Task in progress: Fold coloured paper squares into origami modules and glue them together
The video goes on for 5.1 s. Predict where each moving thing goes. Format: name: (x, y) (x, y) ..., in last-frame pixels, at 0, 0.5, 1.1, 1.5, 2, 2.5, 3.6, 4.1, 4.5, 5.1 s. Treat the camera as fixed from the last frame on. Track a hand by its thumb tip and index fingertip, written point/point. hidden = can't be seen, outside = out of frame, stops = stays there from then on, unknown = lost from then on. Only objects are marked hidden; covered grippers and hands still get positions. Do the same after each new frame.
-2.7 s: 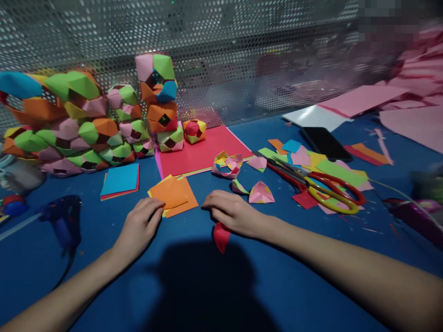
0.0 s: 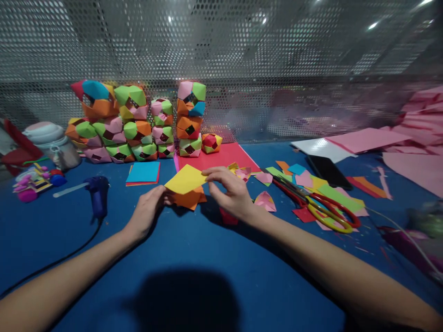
yellow paper square: (186, 181) (184, 201) (198, 250) (198, 247) (199, 249) (199, 248) (205, 251) (211, 247) (207, 244) (218, 259)
left hand: (164, 187)/(175, 193) (174, 200)/(175, 198) (191, 234)/(197, 240) (185, 228)/(191, 234) (192, 232)/(193, 236) (193, 231)/(192, 235) (197, 240)/(199, 246) (189, 233)/(187, 238) (187, 221)/(189, 220) (207, 255)/(208, 232)
right hand: (211, 183)/(206, 184) (197, 195)/(196, 180) (215, 240)/(206, 236) (216, 247)/(209, 246) (215, 249)/(209, 248) (216, 254)/(211, 251) (222, 257)/(207, 250) (239, 254)/(242, 262) (226, 249)/(222, 243) (228, 243)/(220, 242)

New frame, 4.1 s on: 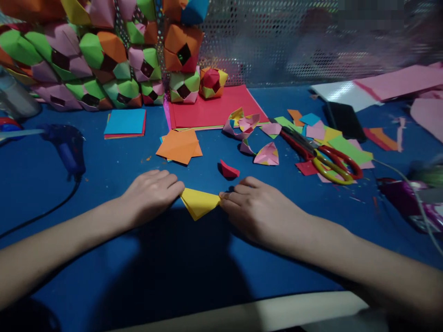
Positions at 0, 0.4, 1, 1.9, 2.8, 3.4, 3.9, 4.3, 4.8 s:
yellow paper square: (199, 203) (193, 201) (205, 215) (198, 198) (191, 201) stops
left hand: (176, 189)/(174, 194) (173, 177)/(176, 176) (194, 210)/(197, 187) (183, 190)/(183, 190) (174, 183)/(182, 189) stops
right hand: (229, 207)/(231, 214) (215, 202)/(212, 197) (218, 197)/(210, 197) (210, 197)/(206, 163) (205, 202)/(198, 201) (205, 207)/(198, 208) (206, 213)/(196, 211) (205, 213)/(197, 212) (206, 217)/(198, 215)

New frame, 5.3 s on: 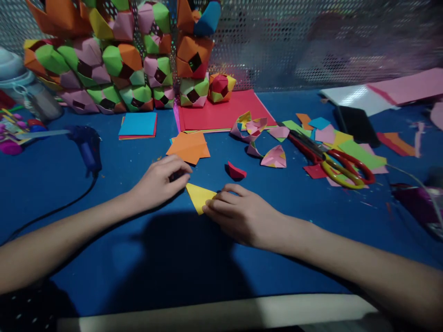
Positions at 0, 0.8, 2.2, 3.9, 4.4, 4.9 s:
yellow paper square: (199, 197) (197, 202) (191, 205) (184, 202) (181, 199) (181, 199)
left hand: (187, 176)/(191, 177) (202, 204)/(194, 210) (188, 192)/(188, 193) (204, 192)/(209, 191) unknown
right hand: (215, 215)/(211, 217) (219, 209)/(215, 213) (224, 208)/(219, 207) unknown

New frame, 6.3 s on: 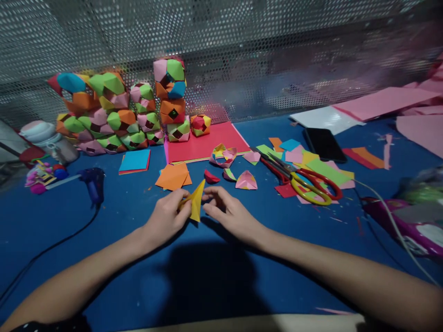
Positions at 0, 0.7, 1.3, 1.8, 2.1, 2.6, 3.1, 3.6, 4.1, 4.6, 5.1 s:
yellow paper square: (195, 201) (199, 206) (199, 208) (200, 209) (201, 214) (199, 207) (197, 207) (202, 216) stops
left hand: (189, 202)/(191, 200) (194, 205)/(193, 201) (196, 209)/(195, 201) (195, 209)/(195, 202) (196, 213)/(199, 207) (194, 204)/(193, 198) (192, 201)/(193, 197) (200, 208)/(203, 212) stops
right hand: (203, 205)/(202, 194) (208, 204)/(203, 202) (206, 206)/(203, 203) (205, 207)/(204, 205) (204, 210)/(201, 208) (204, 203)/(205, 197) (206, 200)/(210, 194) (207, 202)/(209, 202) (203, 212)/(203, 205) (206, 206)/(206, 210) (204, 209)/(203, 210)

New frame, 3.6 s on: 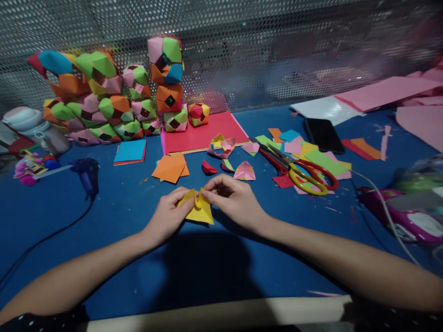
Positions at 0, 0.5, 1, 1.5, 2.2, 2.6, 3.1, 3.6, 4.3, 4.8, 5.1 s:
yellow paper square: (199, 207) (197, 208) (196, 205) (196, 207) (196, 209) (196, 208) (198, 208) (200, 206) (197, 205) (192, 214) (194, 214)
right hand: (204, 192)/(207, 193) (200, 203)/(200, 195) (203, 197)/(203, 201) (201, 199)/(200, 200) (207, 203)/(196, 203) (207, 204)/(196, 204) (202, 200)/(199, 201) (206, 196)/(201, 201) (203, 196)/(197, 196) (201, 196)/(197, 202) (203, 197)/(198, 202)

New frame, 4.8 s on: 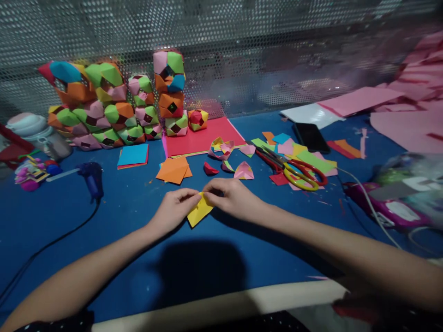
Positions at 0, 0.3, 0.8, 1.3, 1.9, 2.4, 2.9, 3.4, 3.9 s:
yellow paper square: (199, 210) (202, 210) (204, 215) (207, 215) (206, 216) (206, 219) (206, 218) (208, 221) (206, 227)
left hand: (201, 197)/(204, 199) (205, 199)/(207, 200) (209, 206)/(205, 211) (206, 200)/(209, 204) (206, 205)/(208, 206) (206, 206)/(204, 213) (205, 206)/(204, 212) (206, 206)/(203, 216) (207, 209)/(205, 216)
right hand: (207, 194)/(204, 199) (209, 194)/(205, 199) (212, 199)/(209, 206) (212, 197)/(209, 202) (213, 198)/(209, 204) (212, 199)/(207, 204) (214, 202)/(208, 207) (213, 201)/(209, 208) (210, 204)/(209, 210)

